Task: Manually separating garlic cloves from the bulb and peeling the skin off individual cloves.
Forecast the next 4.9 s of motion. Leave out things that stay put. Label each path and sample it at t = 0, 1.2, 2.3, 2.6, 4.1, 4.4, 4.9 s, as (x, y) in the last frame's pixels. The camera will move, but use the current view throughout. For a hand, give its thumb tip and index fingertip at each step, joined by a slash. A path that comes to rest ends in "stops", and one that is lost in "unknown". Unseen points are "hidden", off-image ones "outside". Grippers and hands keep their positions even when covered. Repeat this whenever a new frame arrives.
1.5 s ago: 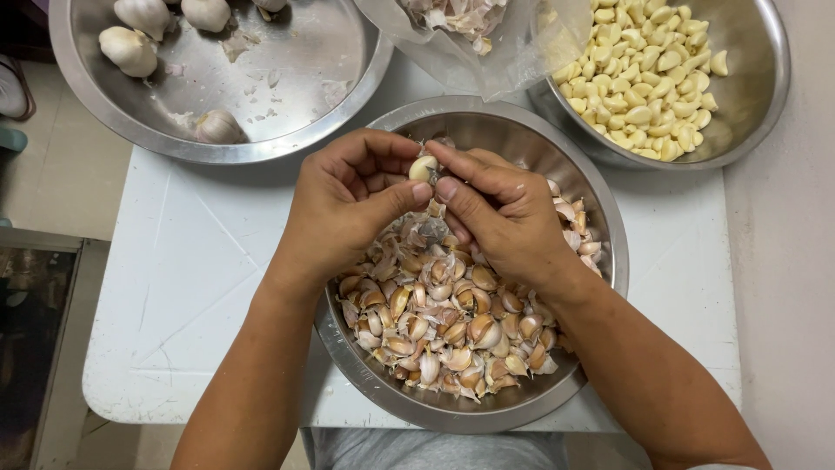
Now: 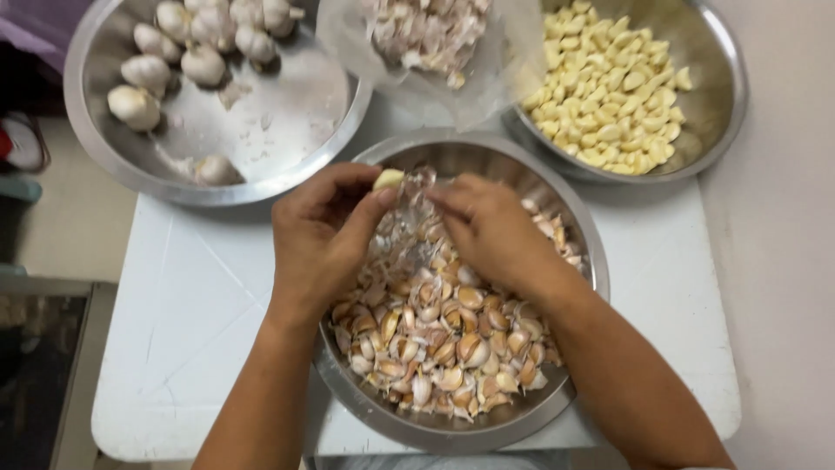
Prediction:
clump of papery garlic skins: (412, 209) (406, 203) (423, 220) (420, 168) hidden hidden hidden
handful of papery garlic skins: hidden hidden hidden (432, 222) (407, 234) (398, 227) (406, 218)
left hand: (398, 191)/(385, 172) (369, 259)/(384, 204) (414, 238)/(422, 219) (431, 206)/(434, 186) (389, 289)/(398, 257) (354, 247)/(358, 245) (376, 229)/(386, 225)
right hand: (440, 216)/(419, 202) (448, 212)/(435, 202) (462, 191)/(447, 185) (469, 216)/(455, 215) (454, 220)/(441, 204) (457, 216)/(441, 203) (449, 215)/(443, 214)

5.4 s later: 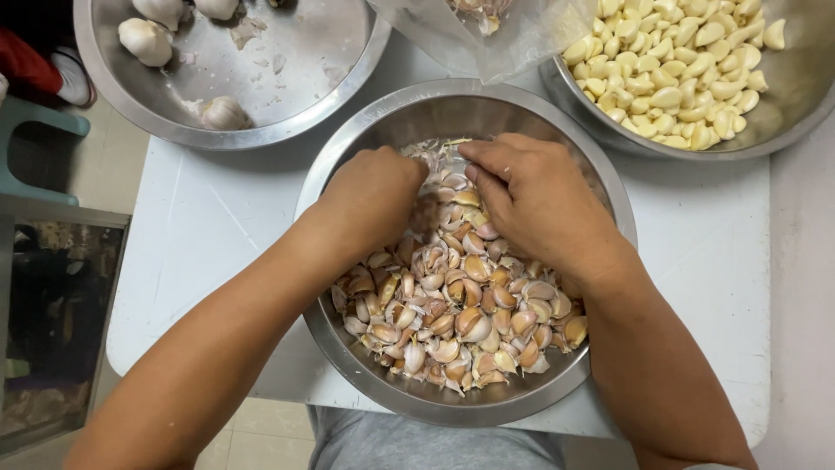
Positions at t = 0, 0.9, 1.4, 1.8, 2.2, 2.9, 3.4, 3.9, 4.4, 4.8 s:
small metal paring knife: hidden hidden hidden hidden hidden hidden (492, 153) (492, 139) (497, 134) (497, 132)
handful of papery garlic skins: (431, 167) (448, 159) (473, 145) (445, 169) outside outside hidden hidden hidden hidden
left hand: (399, 197)/(399, 194) (411, 196)/(435, 147) (443, 179)/(453, 168) (427, 180)/(433, 174) outside outside (476, 147)/(471, 128) (429, 162)/(419, 153) (432, 199)/(452, 206) (451, 206)/(468, 208)
right hand: (466, 165)/(460, 168) (475, 158)/(462, 150) (485, 140)/(472, 134) (488, 144)/(471, 136) (476, 167)/(461, 144) (480, 160)/(466, 138) (475, 163)/(473, 73) (491, 154)/(485, 84) (502, 147)/(492, 87) (500, 145)/(491, 89)

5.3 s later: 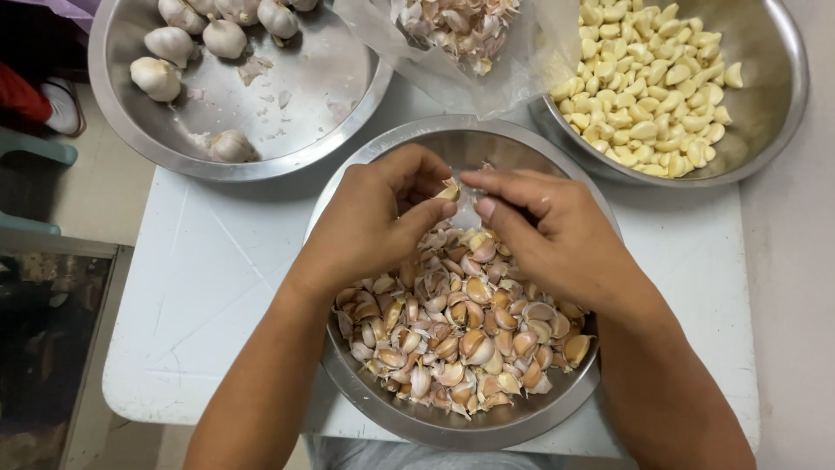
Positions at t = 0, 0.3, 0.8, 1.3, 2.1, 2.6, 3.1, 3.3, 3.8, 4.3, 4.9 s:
small metal paring knife: hidden hidden hidden hidden hidden hidden hidden (512, 268) (462, 207) (491, 260) (505, 265)
garlic clove with tan skin: (449, 191) (444, 197) (438, 191) (440, 191) (435, 199) (439, 196) (438, 200) (442, 208) (436, 199) (437, 200) (442, 207)
left hand: (456, 205)/(448, 186) (451, 209)/(446, 201) (440, 211)/(444, 171) (443, 209)/(445, 180) (438, 213)/(441, 194) (440, 213)/(429, 209) (446, 214)/(424, 225) (441, 229)/(420, 225) (441, 214)/(437, 188) (444, 213)/(434, 193) (446, 230)/(443, 189)
right hand: (481, 206)/(457, 175) (465, 220)/(449, 175) (464, 216)/(446, 175) (457, 219)/(442, 170) (482, 206)/(464, 158) (467, 221)/(445, 181) (466, 220)/(446, 182) (480, 207)/(461, 173) (466, 226)/(446, 178) (462, 229)/(444, 180) (477, 213)/(455, 182)

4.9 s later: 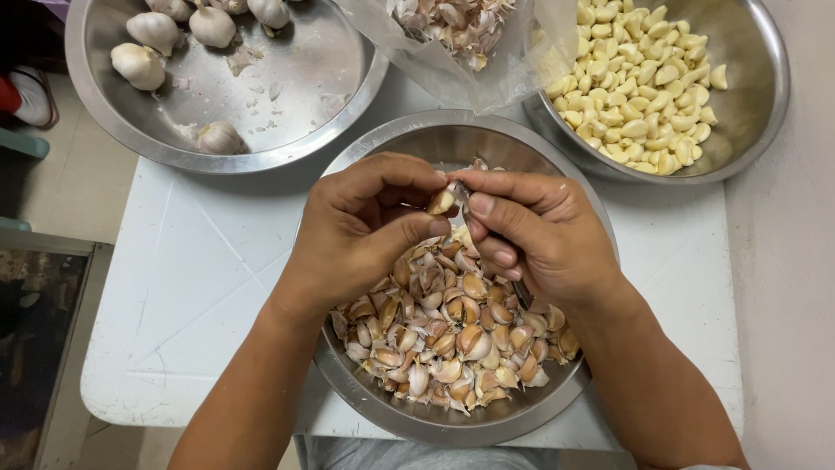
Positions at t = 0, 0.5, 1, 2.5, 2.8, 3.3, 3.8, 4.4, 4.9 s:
small metal paring knife: (504, 261) (512, 248) hidden (508, 264) (527, 243) (529, 242) (530, 241) (461, 191) (465, 187)
garlic clove with tan skin: (442, 201) (421, 193) (431, 192) (442, 193) (437, 194) (433, 186) (438, 195) stops
left hand: (446, 225)/(443, 183) (432, 208)/(438, 186) (428, 203)/(439, 178) (444, 217)/(437, 167) (443, 221)/(438, 179) (441, 212)/(436, 169) (443, 220)/(445, 181) (442, 209)/(443, 179) (446, 212)/(445, 179)
right hand: (476, 208)/(454, 177) (496, 180)/(477, 145) (470, 199)/(450, 172) (465, 212)/(446, 183) (495, 178)/(477, 148) (458, 219)/(439, 188) (499, 168)/(482, 140) (464, 209)/(444, 170) (468, 203)/(450, 167)

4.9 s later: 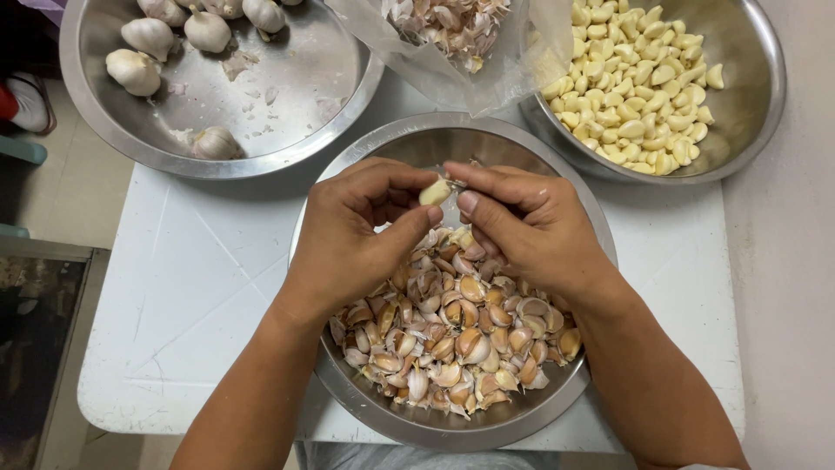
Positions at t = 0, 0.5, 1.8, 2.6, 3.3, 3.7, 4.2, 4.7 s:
small metal paring knife: (459, 187) (459, 191) (507, 264) (510, 261) (512, 261) (516, 260) hidden hidden
garlic clove with tan skin: (436, 192) (437, 194) (435, 188) (449, 208) (427, 186) (407, 167) (415, 171) (414, 171)
left hand: (441, 212)/(439, 179) (443, 212)/(443, 181) (436, 206)/(435, 179) (443, 217)/(443, 206) (432, 200)/(434, 173) (404, 179)/(409, 153) (420, 183)/(418, 155) (422, 183)/(420, 157)
right hand: (462, 203)/(445, 167) (462, 203)/(442, 172) (466, 210)/(439, 172) (484, 219)/(457, 191) (483, 194)/(466, 163) (482, 199)/(459, 165) (454, 221)/(429, 194) (457, 219)/(434, 194)

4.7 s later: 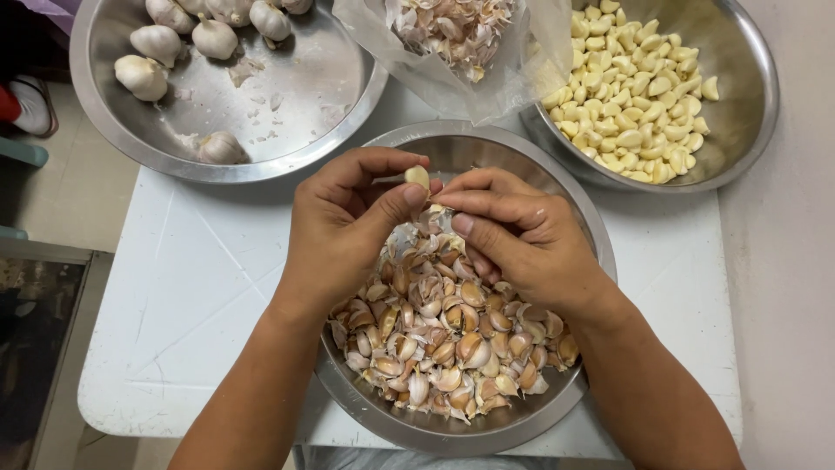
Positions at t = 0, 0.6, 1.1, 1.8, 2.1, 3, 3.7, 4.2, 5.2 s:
small metal paring knife: hidden hidden (500, 283) hidden hidden hidden hidden (466, 217) (525, 264)
garlic clove with tan skin: (417, 178) (423, 182) (423, 185) (409, 182) (410, 178) (416, 185) (439, 217) (442, 218) (425, 203)
left hand: (425, 189)/(423, 164) (429, 192)/(424, 170) (439, 194)/(427, 179) (424, 194)/(420, 179) (421, 189)/(418, 177) (420, 196)/(426, 170) (434, 228)/(440, 198) (442, 224)/(445, 197) (425, 212)/(430, 181)
right hand: (458, 224)/(436, 200) (446, 238)/(422, 214) (458, 245)/(431, 227) (482, 24)/(464, 1) (465, 7)/(459, 28) (477, 135)/(464, 133) (469, 251)/(455, 209) (478, 241)/(459, 201) (495, 206)/(482, 176)

